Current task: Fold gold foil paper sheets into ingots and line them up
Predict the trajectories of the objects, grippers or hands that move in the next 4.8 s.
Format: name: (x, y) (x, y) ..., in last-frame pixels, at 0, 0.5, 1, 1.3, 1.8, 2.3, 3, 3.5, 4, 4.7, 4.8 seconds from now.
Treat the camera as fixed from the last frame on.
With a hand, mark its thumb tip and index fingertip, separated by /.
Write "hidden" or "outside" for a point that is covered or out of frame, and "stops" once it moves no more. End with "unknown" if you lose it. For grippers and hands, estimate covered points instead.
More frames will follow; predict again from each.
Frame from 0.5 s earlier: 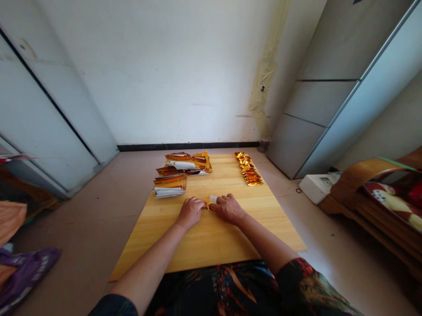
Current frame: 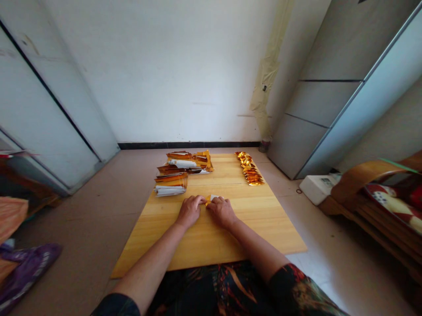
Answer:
left hand: (196, 207)/(205, 202) (201, 204)/(205, 200) (205, 205)/(208, 197) (204, 203)/(208, 197) (202, 201)/(207, 197) (203, 200)/(207, 196) (211, 209)/(209, 208) (214, 209)/(213, 208) stops
right hand: (209, 209)/(207, 209) (210, 210)/(207, 209) (210, 210)/(207, 211) (210, 210)/(207, 211) (209, 211)/(206, 211) (209, 211)/(206, 211) (221, 210)/(221, 207) (219, 207)/(221, 210) (217, 210)/(219, 207) (216, 208)/(217, 206) (216, 208)/(216, 205)

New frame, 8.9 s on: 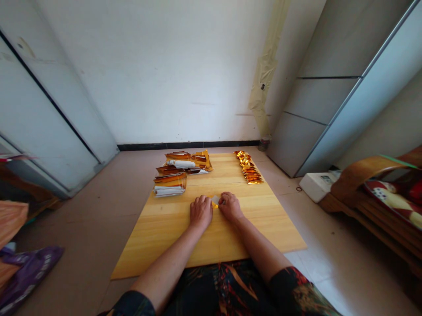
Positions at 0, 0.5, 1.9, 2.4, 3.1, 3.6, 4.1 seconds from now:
right hand: (223, 204)/(220, 204) (219, 205)/(214, 206) (224, 204)/(218, 199) (216, 216)/(214, 213) (220, 208)/(214, 203) (213, 214)/(213, 207) (212, 210)/(214, 205)

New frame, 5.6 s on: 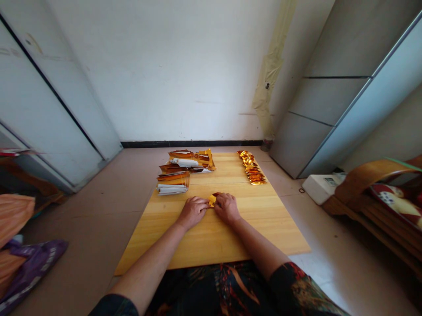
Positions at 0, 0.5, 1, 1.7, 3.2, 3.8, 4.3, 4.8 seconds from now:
left hand: (205, 207)/(212, 208) (207, 210)/(212, 207) (206, 211)/(213, 207) (209, 211)/(213, 208) (209, 210)/(213, 208) (212, 211)/(216, 209) (212, 208)/(221, 209) (208, 209)/(220, 209)
right hand: (216, 203)/(215, 206) (217, 202)/(215, 205) (217, 202)/(214, 203) (218, 201)/(216, 202) (220, 196)/(217, 186) (218, 200)/(217, 200) (224, 209)/(218, 202) (217, 204)/(218, 200)

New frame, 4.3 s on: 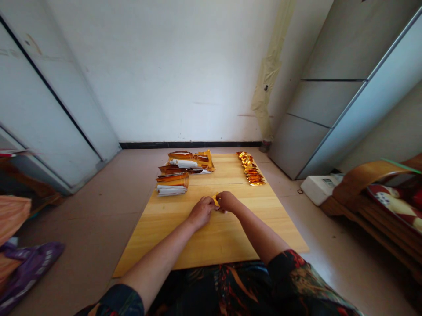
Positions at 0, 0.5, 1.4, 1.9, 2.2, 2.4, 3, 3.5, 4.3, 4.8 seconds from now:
left hand: (211, 209)/(220, 210) (207, 211)/(219, 210) (219, 212)/(221, 211) (221, 210)/(224, 207) (216, 211)/(224, 209) (211, 208)/(219, 204) (212, 209)/(220, 209) (207, 202)/(214, 201) (212, 203)/(216, 205) (214, 207)/(217, 205)
right hand: (223, 210)/(217, 204) (216, 206)/(217, 201) (222, 206)/(218, 207) (227, 207)/(224, 194) (227, 209)/(224, 198) (225, 210)/(222, 206) (223, 209)/(223, 212) stops

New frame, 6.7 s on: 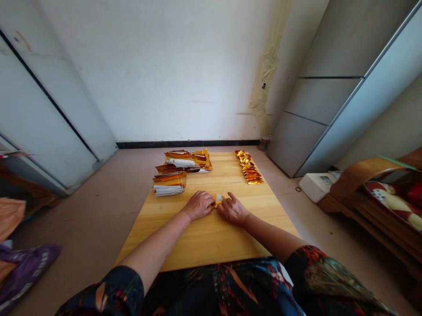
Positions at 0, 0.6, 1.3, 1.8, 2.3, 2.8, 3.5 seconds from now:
left hand: (212, 207)/(215, 205) (213, 202)/(214, 203) (212, 202)/(214, 204) (214, 197)/(213, 199) stops
right hand: (221, 207)/(220, 209) (224, 203)/(222, 202) (224, 201)/(224, 203) (225, 199)/(226, 202) stops

